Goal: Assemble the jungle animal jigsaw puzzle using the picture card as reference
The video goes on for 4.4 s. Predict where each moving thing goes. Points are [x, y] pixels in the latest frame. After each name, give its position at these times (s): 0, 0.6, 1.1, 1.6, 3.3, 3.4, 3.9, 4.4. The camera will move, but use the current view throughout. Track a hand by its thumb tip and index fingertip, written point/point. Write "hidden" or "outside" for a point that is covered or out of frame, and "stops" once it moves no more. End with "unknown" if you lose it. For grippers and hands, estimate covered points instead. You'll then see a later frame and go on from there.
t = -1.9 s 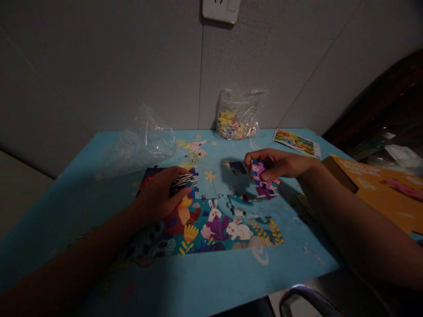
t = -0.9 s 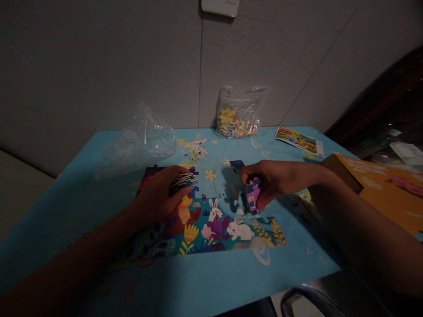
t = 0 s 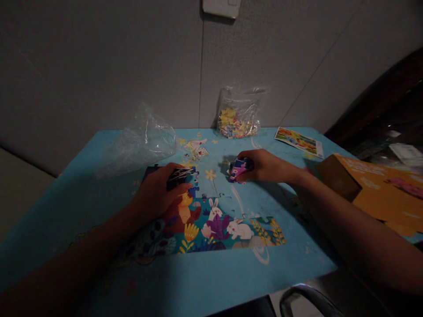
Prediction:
clear plastic bag: [141, 144] [141, 144] [141, 144] [134, 140] [233, 161] [233, 168] [219, 195] [211, 199]
stack of pink and purple puzzle pieces: [239, 170] [206, 185] [212, 173] [217, 171] [232, 151] [229, 156] [211, 179] [201, 207]
stack of dark blue puzzle pieces: [182, 176] [193, 184] hidden hidden hidden hidden hidden hidden
left hand: [188, 183]/[183, 174] [189, 193]/[201, 172] [158, 167]/[177, 145] [149, 170]/[157, 166] [186, 189]/[192, 200] [164, 155]/[176, 170] [189, 185]/[204, 172] [197, 188]/[198, 172]
right hand: [235, 180]/[235, 167] [197, 203]/[196, 174] [201, 185]/[198, 164] [205, 178]/[204, 159] [229, 147]/[228, 151] [224, 158]/[224, 155] [209, 179]/[209, 168] unknown

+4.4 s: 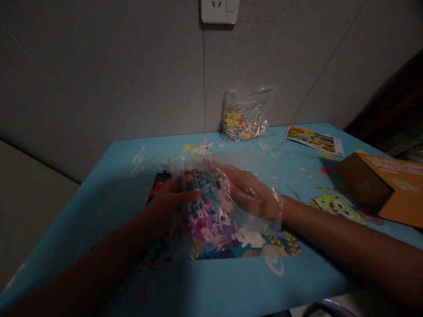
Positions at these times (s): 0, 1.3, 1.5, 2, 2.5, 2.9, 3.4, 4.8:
clear plastic bag: [217, 207] [242, 129] stops
stack of pink and purple puzzle pieces: [208, 214] [234, 148] stops
partly assembled animal jigsaw puzzle: [195, 238] [195, 238] [195, 238] [194, 226] [195, 226] [193, 227] [171, 198] [172, 199]
stack of teal and multicoloured puzzle pieces: hidden hidden hidden hidden hidden [231, 198] [229, 208] [230, 190]
left hand: [204, 194]/[204, 178] [188, 174]/[181, 162] [187, 180]/[182, 167] [187, 185]/[171, 173] [209, 258]/[219, 201] [205, 272]/[226, 218] [188, 225]/[211, 203] [195, 229]/[209, 209]

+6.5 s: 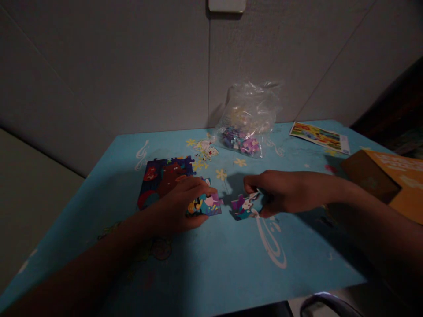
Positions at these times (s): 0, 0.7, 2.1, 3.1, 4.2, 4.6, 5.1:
partly assembled animal jigsaw puzzle: [173, 188] [170, 198] [203, 232] [195, 229] stops
stack of teal and multicoloured puzzle pieces: [248, 204] [219, 181] [218, 184] [203, 176] [197, 171] [186, 166] [173, 160]
left hand: [203, 212]/[216, 194] [177, 179]/[177, 163] [206, 206]/[201, 177] [193, 181]/[193, 173] [191, 179]/[190, 172] [186, 174]/[182, 169] [180, 163]/[170, 167]
right hand: [263, 215]/[252, 198] [218, 190]/[217, 184] [223, 197]/[222, 182] [213, 179]/[219, 186] [211, 189]/[213, 173] [212, 181]/[213, 178] [200, 189]/[194, 177]

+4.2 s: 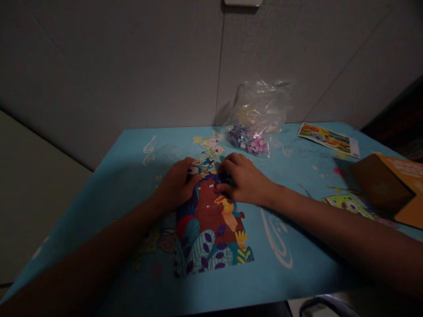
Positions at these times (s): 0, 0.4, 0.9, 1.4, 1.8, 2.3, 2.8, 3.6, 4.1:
stack of teal and multicoloured puzzle pieces: [204, 167] [193, 162] [181, 155] [180, 156] [187, 163] [172, 153] [166, 153] [174, 153] [162, 152]
left hand: [198, 175]/[197, 168] [193, 170]/[190, 165] [188, 158]/[178, 162] [185, 158]/[179, 160] [197, 172]/[191, 162] [179, 154]/[171, 155] [175, 149]/[173, 152] [185, 154]/[173, 145] [172, 149]/[163, 145]
right hand: [217, 186]/[219, 170] [219, 178]/[220, 175] [207, 185]/[201, 174] [206, 177]/[204, 178] [200, 168]/[201, 170] [201, 185]/[200, 173] [189, 206]/[187, 191] [189, 164]/[196, 163] [189, 193]/[187, 179]

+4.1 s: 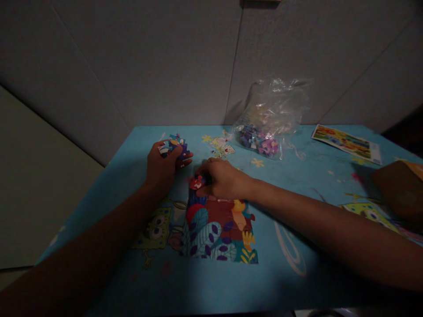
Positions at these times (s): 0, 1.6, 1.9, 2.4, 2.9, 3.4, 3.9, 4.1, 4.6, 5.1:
partly assembled animal jigsaw puzzle: [218, 226] [213, 202] [212, 205] [211, 210] [211, 210] [211, 210] [211, 210] [211, 201] [237, 201] [252, 198]
stack of teal and multicoloured puzzle pieces: [174, 150] [191, 153] [190, 152] [178, 146] [182, 148] [198, 156] [193, 157] [196, 162] [187, 158] [194, 164]
bunch of leaf-patterned puzzle pieces: hidden hidden hidden hidden hidden hidden hidden hidden [217, 189] [231, 195]
left hand: [184, 147]/[175, 143] [203, 156]/[196, 150] [200, 156]/[192, 149] [188, 144]/[181, 144] [190, 146]/[176, 142] [207, 160]/[198, 148] [207, 166]/[198, 149] [208, 170]/[200, 157] [198, 162]/[193, 155] [206, 175]/[200, 162]
right hand: [199, 192]/[197, 178] [213, 161]/[219, 163] [212, 158]/[215, 161] [201, 175]/[206, 164] [202, 178]/[200, 164] [207, 165]/[212, 158] [210, 178]/[219, 172] [186, 225]/[194, 196] [217, 203]/[214, 187] [226, 192]/[223, 175]

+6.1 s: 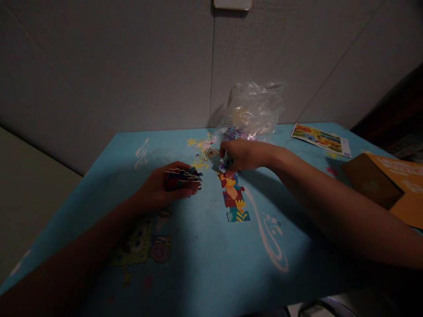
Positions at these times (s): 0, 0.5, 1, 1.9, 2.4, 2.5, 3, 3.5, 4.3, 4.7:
clear plastic bag: [250, 114] [250, 114] [250, 114] [250, 114] [250, 114] [250, 114] [250, 114] [250, 114] [289, 137] hidden
stack of pink and purple puzzle pieces: [238, 135] [238, 135] [238, 135] [238, 135] [238, 135] [238, 135] [238, 135] [238, 135] [265, 184] [239, 217]
stack of teal and multicoloured puzzle pieces: [183, 179] [184, 180] [183, 180] [189, 173] [192, 172] [212, 154] [267, 85] [292, 94] [325, 78] [258, 165]
bunch of leaf-patterned puzzle pieces: [226, 162] [233, 154] [227, 167] hidden hidden hidden hidden hidden hidden hidden
left hand: [195, 193]/[192, 173] [195, 194]/[192, 174] [194, 194]/[192, 174] [188, 179]/[186, 157] unknown
right hand: [231, 174]/[222, 161] [226, 169]/[231, 163] [226, 175]/[228, 171] [182, 196]/[186, 166] [186, 187]/[191, 168] [205, 163]/[213, 146] [266, 97]/[264, 90] [282, 108]/[283, 98] [322, 104]/[314, 86] [241, 187]/[244, 180]

